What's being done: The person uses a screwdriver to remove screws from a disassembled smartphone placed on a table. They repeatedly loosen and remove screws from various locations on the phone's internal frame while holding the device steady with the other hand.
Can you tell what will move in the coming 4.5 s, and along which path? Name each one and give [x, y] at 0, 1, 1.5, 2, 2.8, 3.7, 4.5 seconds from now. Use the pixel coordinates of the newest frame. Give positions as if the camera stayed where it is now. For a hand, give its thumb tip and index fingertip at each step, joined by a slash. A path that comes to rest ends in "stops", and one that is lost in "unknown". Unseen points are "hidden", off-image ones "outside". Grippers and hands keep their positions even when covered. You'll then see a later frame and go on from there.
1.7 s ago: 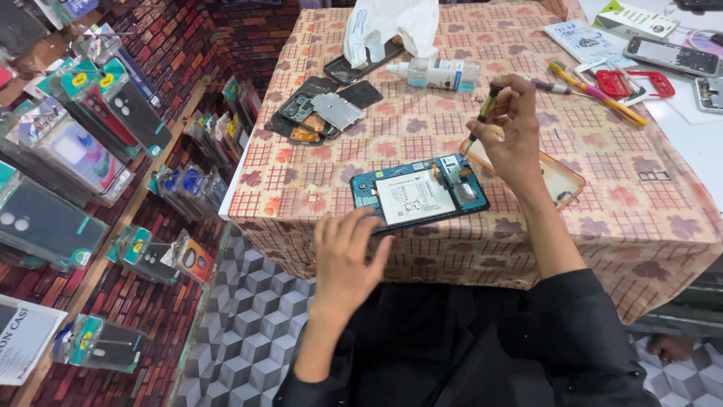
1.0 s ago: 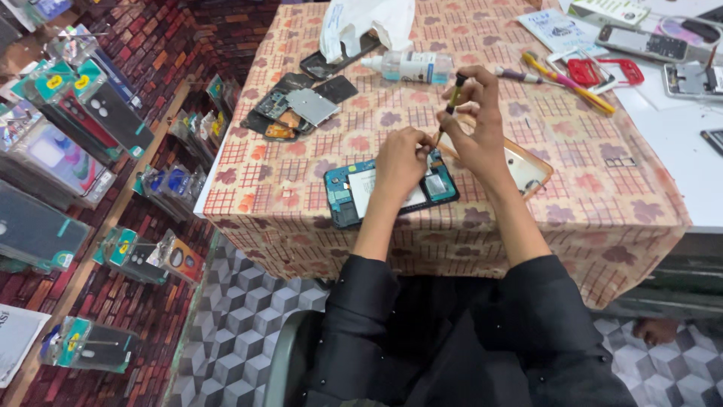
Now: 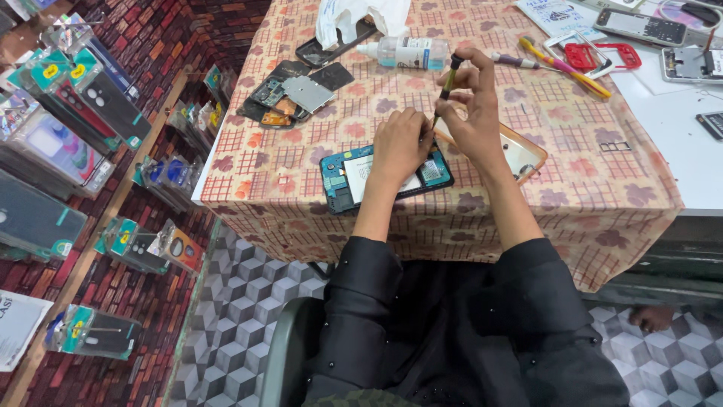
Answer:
green and black precision screwdriver: [445, 92] [450, 90] [447, 91] [443, 94] [471, 81] [453, 111] [442, 120]
opened blue smartphone with white battery: [386, 176] [387, 174] [388, 174] [388, 174] [385, 175] [378, 174] [368, 166]
left hand: [430, 133]/[424, 132] [425, 133]/[424, 129] [425, 133]/[425, 130] [432, 139]/[425, 132] [425, 133]/[423, 123] [424, 159]/[414, 137] [416, 153]/[409, 137]
right hand: [440, 105]/[461, 52] [444, 102]/[467, 51] [441, 104]/[461, 52] [440, 106]/[458, 57] [473, 91]/[501, 45] [452, 118]/[473, 77] [440, 128]/[463, 84]

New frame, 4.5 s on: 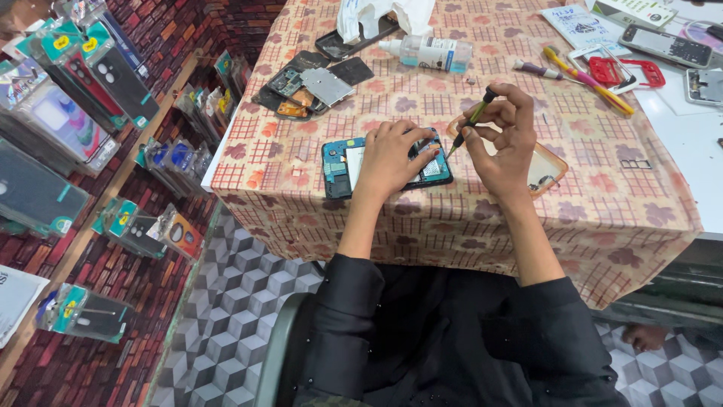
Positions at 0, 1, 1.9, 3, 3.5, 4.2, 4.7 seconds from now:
green and black precision screwdriver: [470, 122] [468, 124] [463, 125] [460, 123] [463, 119] [570, 104] [519, 106]
left hand: [437, 154]/[431, 137] [438, 154]/[432, 137] [435, 162]/[437, 159] [439, 166]/[432, 159] [441, 163]/[433, 150] [502, 140]/[500, 131] [360, 168]/[354, 159]
right hand: [467, 130]/[496, 87] [462, 131]/[489, 88] [451, 129]/[483, 87] [456, 133]/[479, 84] [453, 133]/[484, 82] [552, 105]/[622, 97] [499, 111]/[558, 89]

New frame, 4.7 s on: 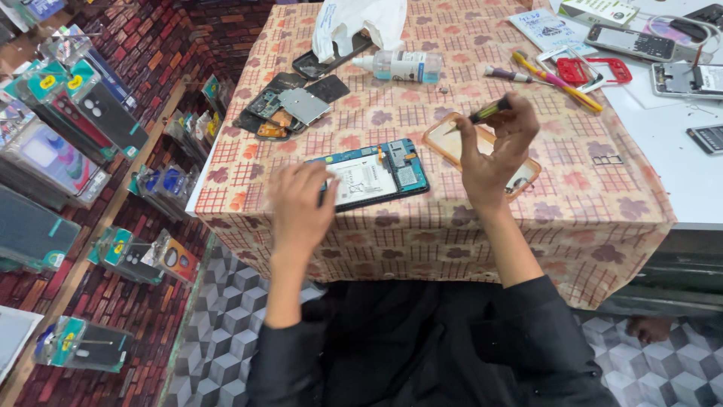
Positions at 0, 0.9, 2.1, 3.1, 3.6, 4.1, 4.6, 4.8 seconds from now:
green and black precision screwdriver: [480, 114] [300, 144] [293, 150] [296, 151] [293, 147] [295, 148] [310, 142] [313, 142]
opened blue smartphone with white battery: [365, 176] [359, 183] [355, 184] [353, 184] [350, 183] [351, 184] [359, 181] [361, 181]
left hand: [336, 184]/[329, 176] [310, 225]/[300, 205] [311, 225]/[300, 205] [312, 231]/[299, 198] [316, 231]/[299, 197] [290, 189]/[292, 181] [302, 183]/[299, 185] [299, 179]/[296, 180]
right hand: [463, 120]/[513, 96] [295, 154]/[299, 112] [291, 164]/[287, 121] [294, 162]/[295, 116] [294, 159]/[293, 110] [293, 159]/[298, 113] [312, 148]/[319, 105] [316, 147]/[322, 104]

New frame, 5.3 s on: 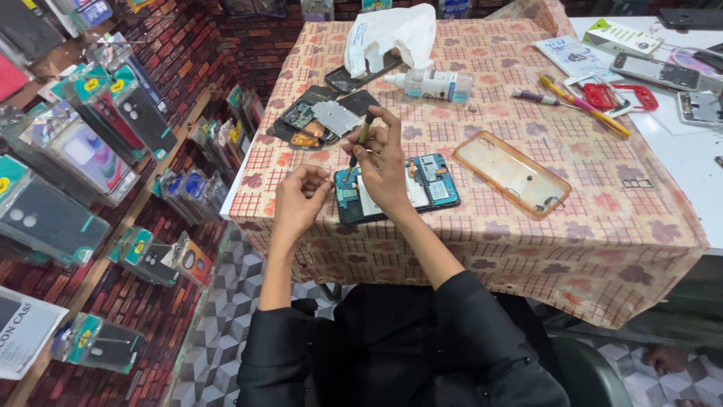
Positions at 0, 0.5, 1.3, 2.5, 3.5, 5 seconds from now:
green and black precision screwdriver: [358, 145] [378, 146] [355, 145] [337, 159] [332, 160] [340, 158]
left hand: [328, 182]/[324, 178] [469, 163]/[479, 154] [340, 188]/[344, 173] [327, 226]/[330, 202] [327, 223]/[326, 201] [334, 200]/[328, 200]
right hand: [357, 148]/[373, 109] [380, 142]/[403, 117] [345, 156]/[365, 116] [328, 170]/[339, 128] [329, 170]/[333, 128] [338, 158]/[347, 126]

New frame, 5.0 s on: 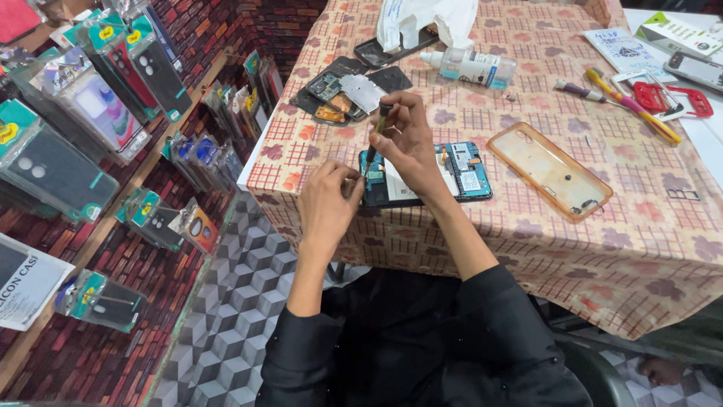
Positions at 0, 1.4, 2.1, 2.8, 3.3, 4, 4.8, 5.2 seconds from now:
green and black precision screwdriver: [375, 138] [403, 130] [408, 132] [407, 129] [407, 129] [533, 111] [578, 114] [556, 104]
left hand: [362, 182]/[355, 181] [364, 173]/[357, 167] [547, 161]/[552, 150] [507, 144]/[506, 135] [376, 190]/[372, 169] [366, 193]/[369, 172] [385, 207]/[372, 170] [386, 208]/[371, 171]
right hand: [373, 138]/[387, 103] [406, 126]/[431, 96] [412, 131]/[435, 101] [411, 128]/[440, 100] [400, 119]/[434, 96] [523, 104]/[558, 84] [572, 112]/[620, 84] [548, 101]/[597, 75]

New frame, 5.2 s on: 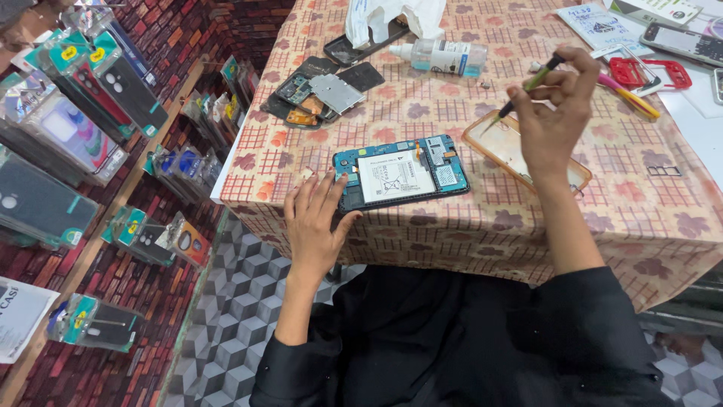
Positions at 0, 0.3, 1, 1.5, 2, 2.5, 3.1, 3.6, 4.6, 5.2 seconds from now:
green and black precision screwdriver: [521, 94] [482, 94] [473, 98] [472, 98] [473, 98] [472, 98] [472, 98] [470, 99] [471, 99] [457, 102]
right hand: [513, 91]/[557, 61] [473, 89]/[510, 55] [461, 92]/[497, 57] [460, 92]/[495, 57] [461, 92]/[496, 60] [461, 94]/[495, 60] [461, 94]/[494, 60] [458, 95]/[493, 60] [458, 96]/[493, 60] [455, 108]/[469, 75]

